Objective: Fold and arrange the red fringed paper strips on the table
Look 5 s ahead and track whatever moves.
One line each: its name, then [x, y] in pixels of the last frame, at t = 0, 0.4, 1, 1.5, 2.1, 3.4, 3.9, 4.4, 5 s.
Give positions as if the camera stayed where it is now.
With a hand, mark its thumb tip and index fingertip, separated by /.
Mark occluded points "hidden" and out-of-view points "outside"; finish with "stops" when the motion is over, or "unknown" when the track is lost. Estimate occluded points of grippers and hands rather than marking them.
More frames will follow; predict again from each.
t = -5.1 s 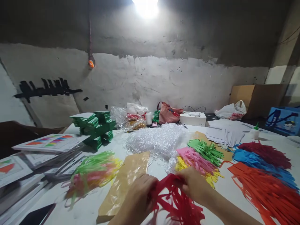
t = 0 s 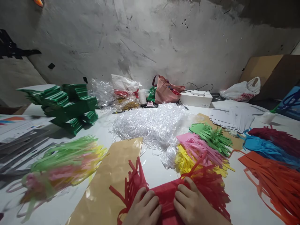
left hand: [161, 206]/[161, 211] [151, 191]/[154, 200] [153, 194]/[159, 197] [159, 200]/[158, 209] [154, 197]/[156, 202] [157, 197]/[161, 205] [157, 200]/[160, 206] [159, 196]/[163, 199] [162, 197]/[165, 201]
right hand: [177, 199]/[176, 206] [179, 187]/[177, 193] [172, 192]/[172, 201] [173, 198]/[175, 203] [179, 193]/[179, 193] [168, 197]/[169, 204] [179, 195]/[179, 200] [175, 192]/[175, 195] [171, 191]/[172, 198]

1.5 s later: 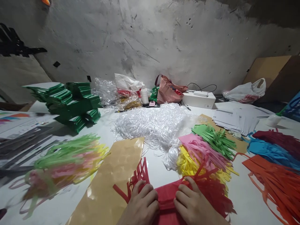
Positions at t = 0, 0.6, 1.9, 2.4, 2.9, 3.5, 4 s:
red fringed paper sheet: [167, 200] [170, 199] [166, 200] [169, 202] [171, 200] [169, 199] [176, 192]
left hand: [160, 202]/[159, 211] [155, 199]/[157, 204] [158, 200]/[162, 208] [159, 202]/[161, 208] [161, 198]/[164, 202] [163, 199]/[166, 203] [175, 212]/[175, 209]
right hand: [174, 201]/[177, 206] [181, 195]/[180, 196] [169, 200]/[171, 207] [181, 197]/[181, 203] [177, 194]/[177, 198] [173, 194]/[174, 201] [199, 165]/[196, 167]

